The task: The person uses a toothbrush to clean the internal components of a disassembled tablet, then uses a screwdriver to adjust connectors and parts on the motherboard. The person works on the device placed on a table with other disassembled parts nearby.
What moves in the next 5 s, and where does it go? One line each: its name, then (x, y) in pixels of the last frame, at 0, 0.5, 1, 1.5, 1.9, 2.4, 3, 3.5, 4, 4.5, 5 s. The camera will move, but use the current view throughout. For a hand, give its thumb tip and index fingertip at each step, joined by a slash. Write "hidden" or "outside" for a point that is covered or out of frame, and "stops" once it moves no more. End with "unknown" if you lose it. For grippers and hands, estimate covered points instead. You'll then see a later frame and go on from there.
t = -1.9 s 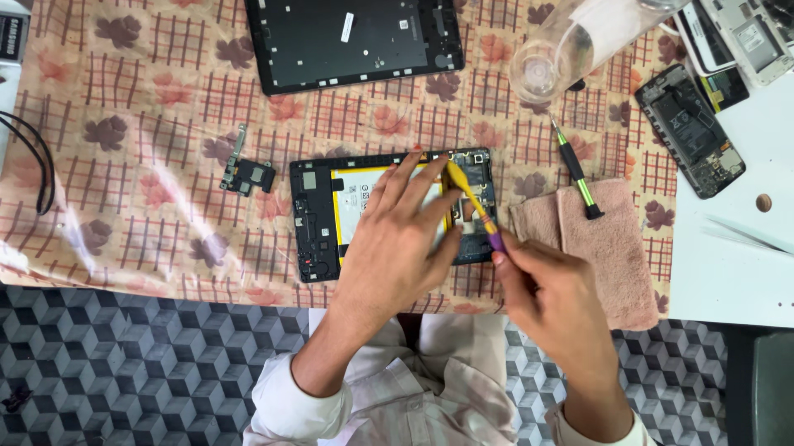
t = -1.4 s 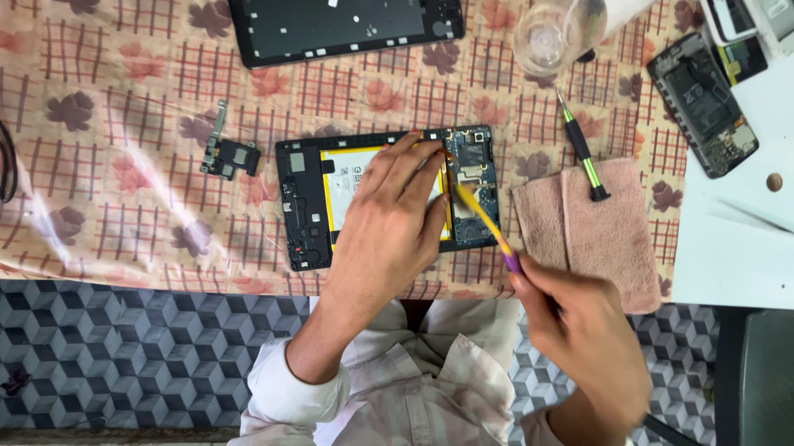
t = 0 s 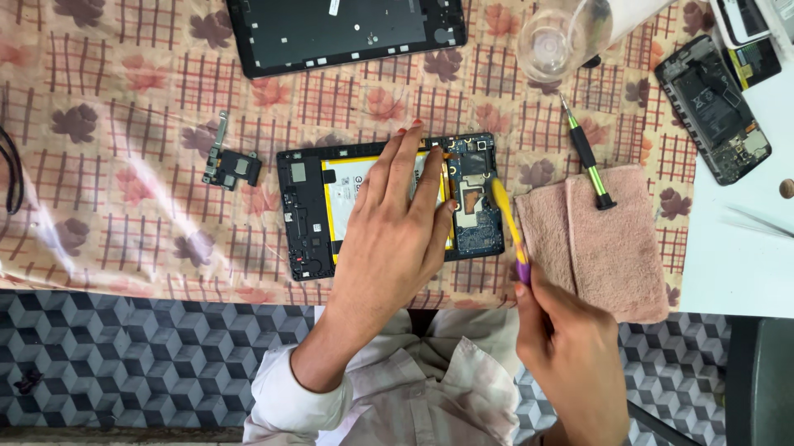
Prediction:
yellow and purple toothbrush: (519, 248) (507, 269) (527, 281) (531, 160) (524, 163) (516, 165) (498, 166) (516, 161) (512, 165) stops
left hand: (449, 207)/(433, 152) (437, 200)/(431, 157) (436, 200)/(434, 166) (447, 188)/(433, 170) (445, 197)/(433, 169) (443, 197)/(432, 170) (429, 203)/(437, 166) (451, 195)/(437, 166) (441, 198)/(438, 166) stops
right hand: (524, 289)/(525, 266) (514, 311)/(516, 280) (526, 312)/(536, 296) (477, 199)/(507, 194) (478, 205)/(499, 195) (478, 207)/(497, 197) (463, 200)/(486, 190) (483, 195)/(487, 188) (483, 203)/(487, 192) stops

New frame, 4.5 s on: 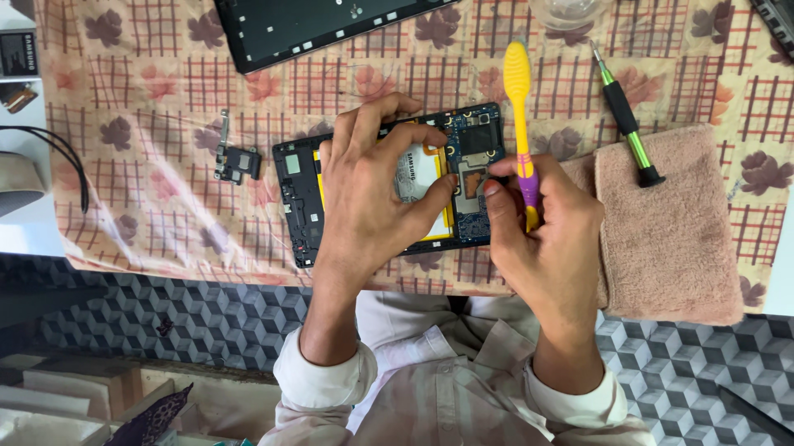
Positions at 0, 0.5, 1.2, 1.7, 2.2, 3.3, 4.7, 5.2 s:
yellow and purple toothbrush: (522, 140) (520, 140) (532, 139) (545, 134) (549, 131) (530, 132) (533, 141) (532, 141)
portable speaker with strap: (17, 182) (17, 182) (17, 182) (17, 182) (17, 182) (17, 182) outside outside
left hand: (446, 183)/(436, 144) (451, 183)/(436, 142) (458, 188)/(457, 149) (454, 185)/(458, 149) (473, 182)/(459, 145) outside outside/(32, 138) outside/(28, 137)

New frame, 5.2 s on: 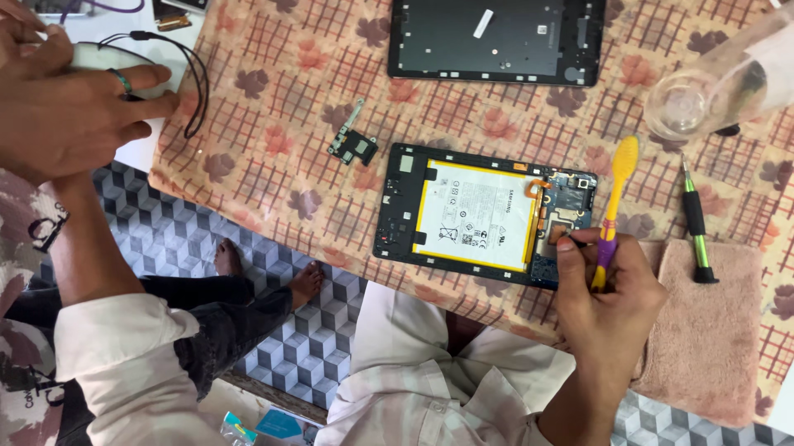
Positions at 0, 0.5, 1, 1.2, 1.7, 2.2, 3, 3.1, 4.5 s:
yellow and purple toothbrush: (610, 216) (610, 215) (608, 213) (609, 213) (615, 207) (616, 207) (636, 207) (643, 208) (619, 214)
portable speaker with strap: (99, 64) (103, 61) (112, 52) (118, 44) (166, 60) (147, 77) (135, 65) stops
left hand: (85, 12)/(157, 55) (82, 17)/(145, 56) (92, 24)/(152, 49) (89, 27)/(141, 43) (81, 43)/(116, 56) (97, 73)/(104, 66) (439, 206)/(421, 149) (490, 229)/(499, 177) (513, 230)/(536, 207)
right hand: (567, 240)/(576, 237) (567, 241)/(576, 238) (566, 240)/(575, 239) (567, 240)/(577, 237) (567, 238)/(579, 235) (569, 236)/(582, 235) (605, 236)/(615, 222) (610, 238)/(614, 223) (586, 245)/(600, 233)

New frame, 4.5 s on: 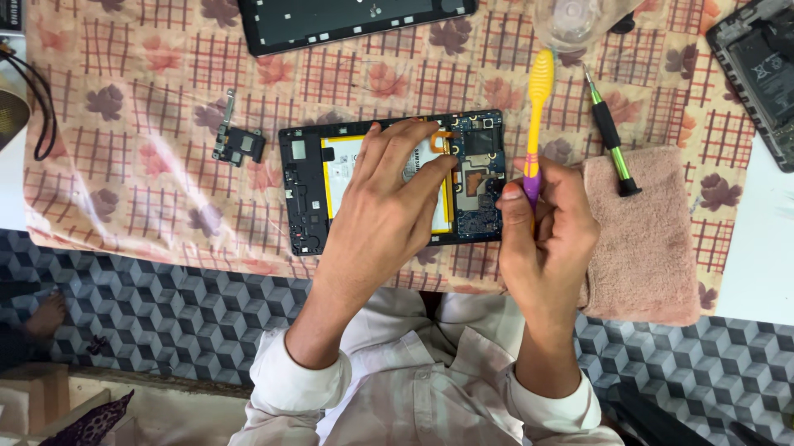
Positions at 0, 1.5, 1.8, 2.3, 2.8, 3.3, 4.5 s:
yellow and purple toothbrush: (533, 146) (517, 149) (511, 149) (521, 145) stops
left hand: (433, 190)/(448, 160) (455, 191)/(447, 168) (449, 184)/(449, 174) (424, 198)/(451, 159) (422, 198)/(450, 158) (428, 200)/(457, 159) (416, 198)/(449, 167)

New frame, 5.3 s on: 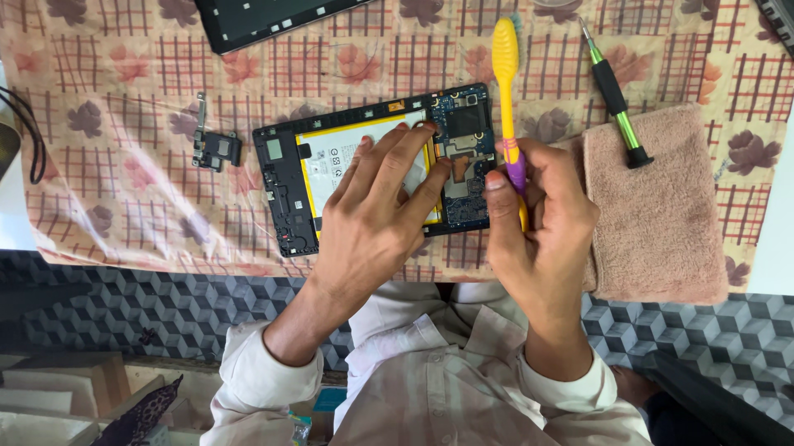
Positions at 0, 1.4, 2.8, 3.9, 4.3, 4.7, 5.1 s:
yellow and purple toothbrush: (509, 128) (511, 125) (509, 122) (498, 129) (495, 133) stops
left hand: (417, 200)/(443, 163) (405, 188)/(436, 157) (410, 185)/(425, 125) (417, 177)/(425, 111) (414, 174)/(423, 108) stops

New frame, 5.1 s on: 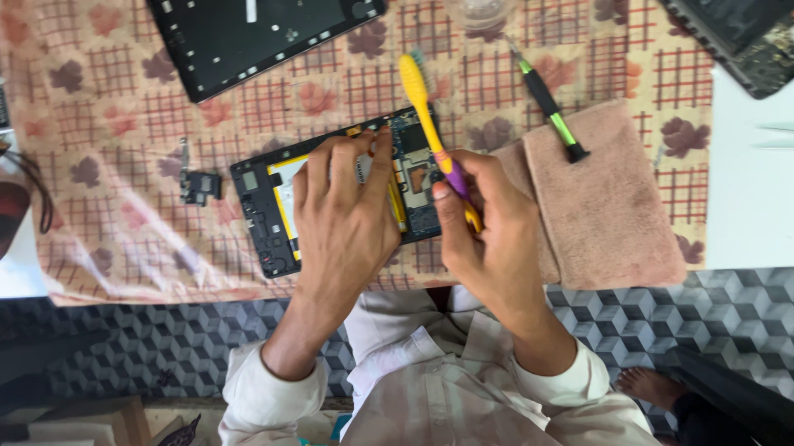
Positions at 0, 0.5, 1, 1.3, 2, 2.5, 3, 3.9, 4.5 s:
left hand: (378, 186)/(381, 130) (374, 180)/(382, 129) (366, 181)/(387, 132) (364, 182)/(383, 129) (373, 170)/(375, 129) (380, 171)/(380, 136) stops

